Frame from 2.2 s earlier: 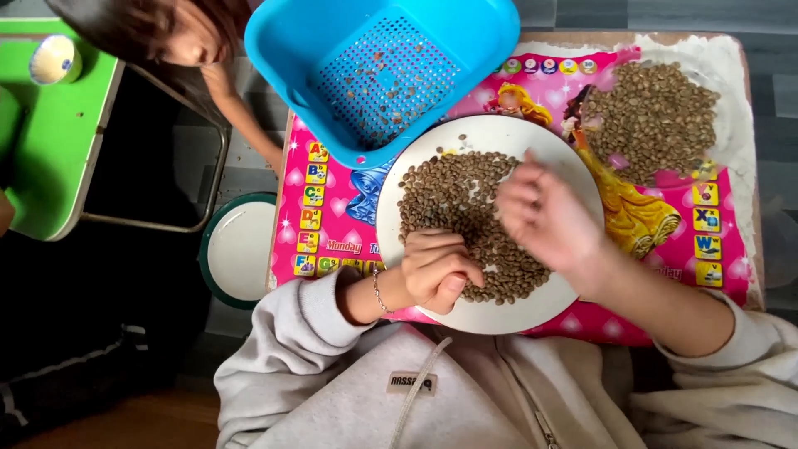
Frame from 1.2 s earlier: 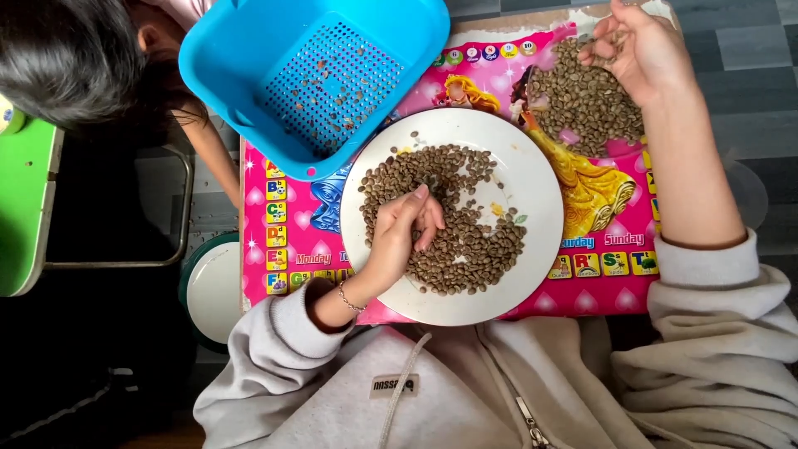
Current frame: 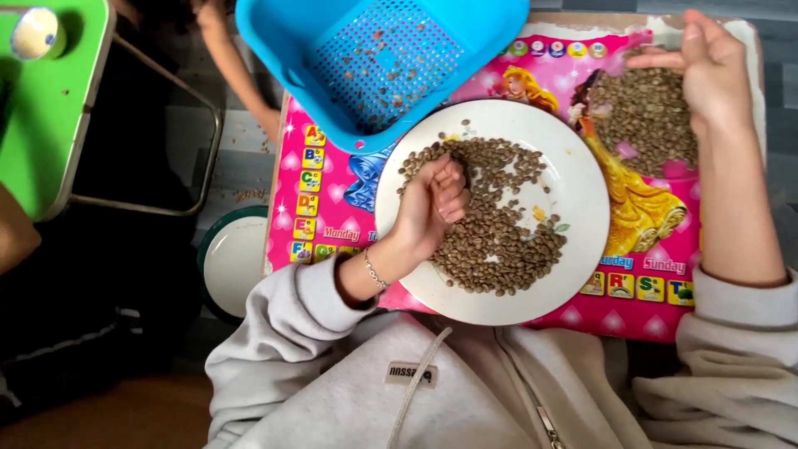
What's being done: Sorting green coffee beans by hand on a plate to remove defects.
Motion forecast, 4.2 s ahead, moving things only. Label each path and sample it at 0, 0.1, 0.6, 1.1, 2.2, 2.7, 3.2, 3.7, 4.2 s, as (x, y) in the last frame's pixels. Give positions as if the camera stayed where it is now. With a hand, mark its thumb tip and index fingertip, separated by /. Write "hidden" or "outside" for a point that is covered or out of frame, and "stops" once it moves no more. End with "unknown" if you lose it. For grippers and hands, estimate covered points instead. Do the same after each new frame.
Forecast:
handful of green coffee beans: hidden hidden hidden hidden (485, 202) (471, 206) (469, 205) (478, 211) (475, 213)
left hand: (446, 159)/(451, 179) (437, 157)/(448, 170) (424, 156)/(432, 129) (427, 156)/(432, 124) (469, 174)/(493, 172) (472, 174)/(494, 174) (473, 176)/(488, 177) (478, 171)/(507, 177) (476, 173)/(502, 181)
right hand: (696, 26)/(688, 15) (686, 37)/(679, 19) (655, 64)/(648, 28) (452, 252)/(454, 187) (467, 211)/(461, 203) (499, 196)/(477, 191) (490, 214)/(481, 205) (494, 199)/(485, 194) (487, 201)/(485, 197)

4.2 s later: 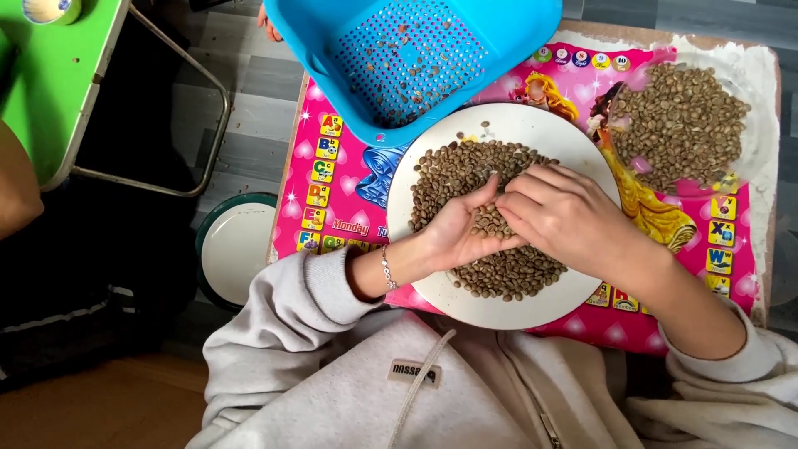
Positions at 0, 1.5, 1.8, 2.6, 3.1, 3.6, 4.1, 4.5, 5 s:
handful of green coffee beans: (490, 222) (482, 205) (483, 203) (484, 206) (491, 208) stops
left hand: (494, 181)/(520, 191) (483, 174)/(524, 175) (484, 175)/(525, 171) (486, 181)/(525, 174) (492, 180)/(518, 182) (493, 183)/(513, 186) (491, 177)/(523, 177) (490, 178)/(515, 176) (489, 176)/(513, 183)
right hand: (509, 213)/(507, 208) (423, 89)/(427, 89) (415, 88)/(416, 91) (433, 96)/(432, 92) (524, 202)/(511, 187) (513, 221)/(500, 210) (534, 211)/(520, 198) (535, 203)/(521, 193) (524, 204)/(508, 196)

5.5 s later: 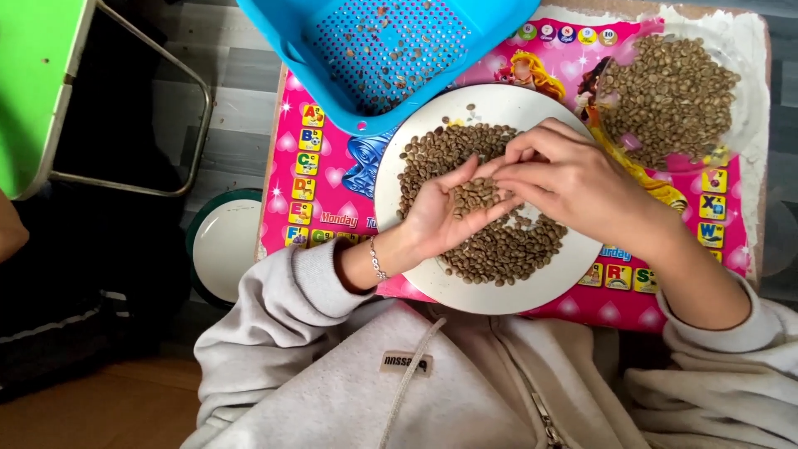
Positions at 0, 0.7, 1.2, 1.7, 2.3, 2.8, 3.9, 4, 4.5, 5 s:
handful of green coffee beans: (475, 196) (468, 199) (460, 204) (475, 203) (478, 202) (477, 203) stops
left hand: (473, 158)/(510, 165) (471, 162)/(492, 171) (470, 161)/(485, 170) (472, 158)/(507, 174) (472, 156)/(513, 172) (475, 159)/(517, 171) (473, 160)/(487, 167) (472, 160)/(499, 171) (472, 159)/(509, 165) (470, 171)/(496, 166)
right hand: (509, 185)/(498, 176) (495, 198)/(483, 190) (485, 206)/(476, 200) (509, 193)/(495, 185) (518, 193)/(504, 192) (522, 196)/(507, 196) (515, 194)/(494, 191) (519, 191)/(497, 187) (517, 195)/(492, 193) (498, 217)/(480, 216)

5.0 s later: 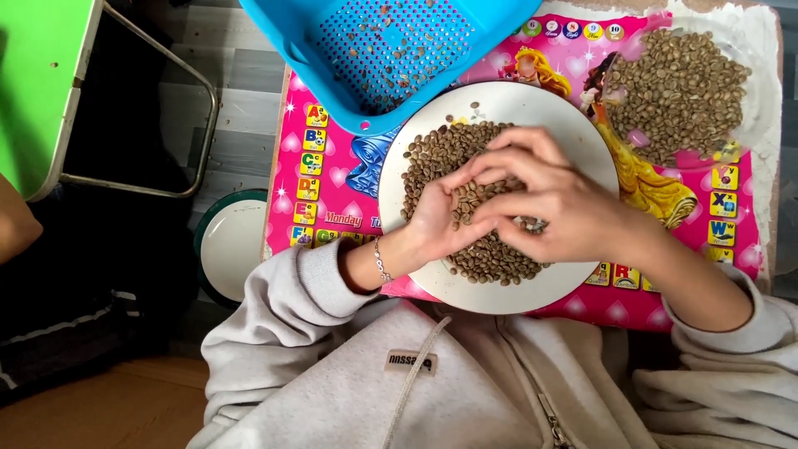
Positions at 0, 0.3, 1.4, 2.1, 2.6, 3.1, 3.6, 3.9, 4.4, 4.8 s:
handful of green coffee beans: (475, 198) (465, 205) (470, 204) (469, 203) (469, 202) (469, 203) (466, 208) (464, 212) (465, 211) (464, 205)
left hand: (472, 171)/(499, 165) (472, 165)/(498, 167) (477, 181)/(505, 163) (461, 154)/(510, 163) (467, 159)/(512, 159) (468, 156)/(519, 156) (474, 160)/(515, 164) (473, 165)/(497, 166) (472, 162)/(507, 165) (466, 164)/(484, 165)
right hand: (500, 216)/(482, 216) (496, 204)/(480, 201) (502, 210)/(489, 210) (485, 220)/(490, 209) (493, 208)/(490, 199) (498, 207)/(501, 200) (491, 200)/(483, 190) (483, 207)/(466, 197) (493, 208)/(465, 201) (495, 212)/(468, 210)

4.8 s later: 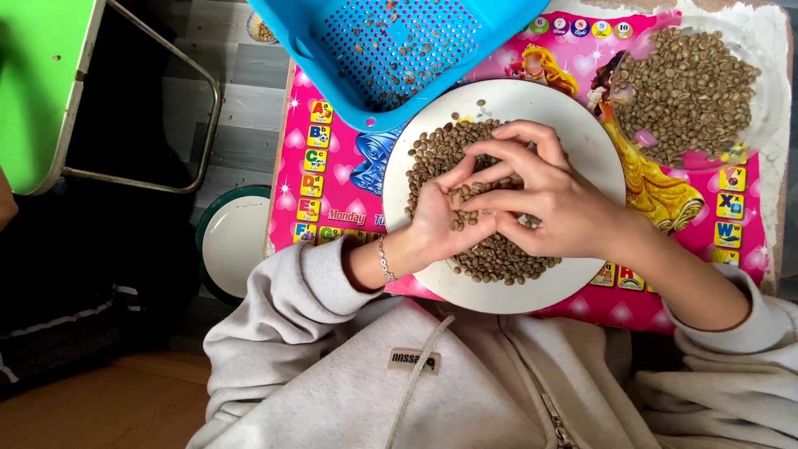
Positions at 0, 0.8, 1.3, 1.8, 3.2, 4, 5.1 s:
handful of green coffee beans: (468, 202) (475, 202) (476, 199) (484, 198) (470, 199) stops
left hand: (470, 160)/(489, 161) (476, 151)/(530, 149) (474, 149)/(530, 149) (480, 156)/(527, 161) (465, 154)/(477, 173) (469, 160)/(516, 156) (472, 179)/(494, 165)
right hand: (500, 210)/(472, 207) (519, 187)/(501, 186) (532, 188)/(519, 183) (555, 166)/(529, 164) (523, 211)/(492, 209) (528, 209)/(499, 212) (506, 217)/(479, 215)

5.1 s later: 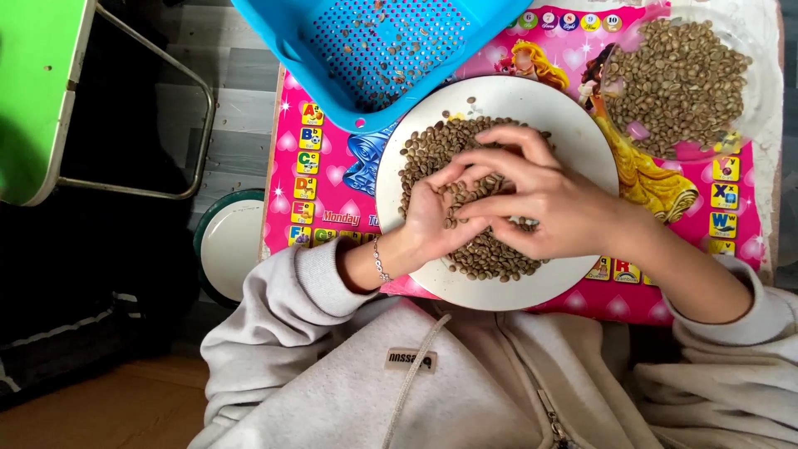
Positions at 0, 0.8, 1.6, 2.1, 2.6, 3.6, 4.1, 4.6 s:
handful of green coffee beans: (465, 197) (465, 208) (460, 205) (458, 197) (462, 192) (457, 197) (457, 196) (454, 175)
left hand: (465, 177)/(486, 163) (469, 165)/(495, 166) (456, 153)/(477, 155) (453, 151)/(493, 151) (446, 143)/(489, 152) (458, 155)/(493, 146) (463, 154)/(494, 148) (448, 136)/(498, 122)
right hand: (497, 214)/(470, 214) (488, 212)/(459, 197) (483, 217)/(453, 200) (485, 214)/(461, 205) (474, 225)/(454, 215) (489, 194)/(462, 189) (468, 203)/(454, 179) (552, 122)/(520, 94)

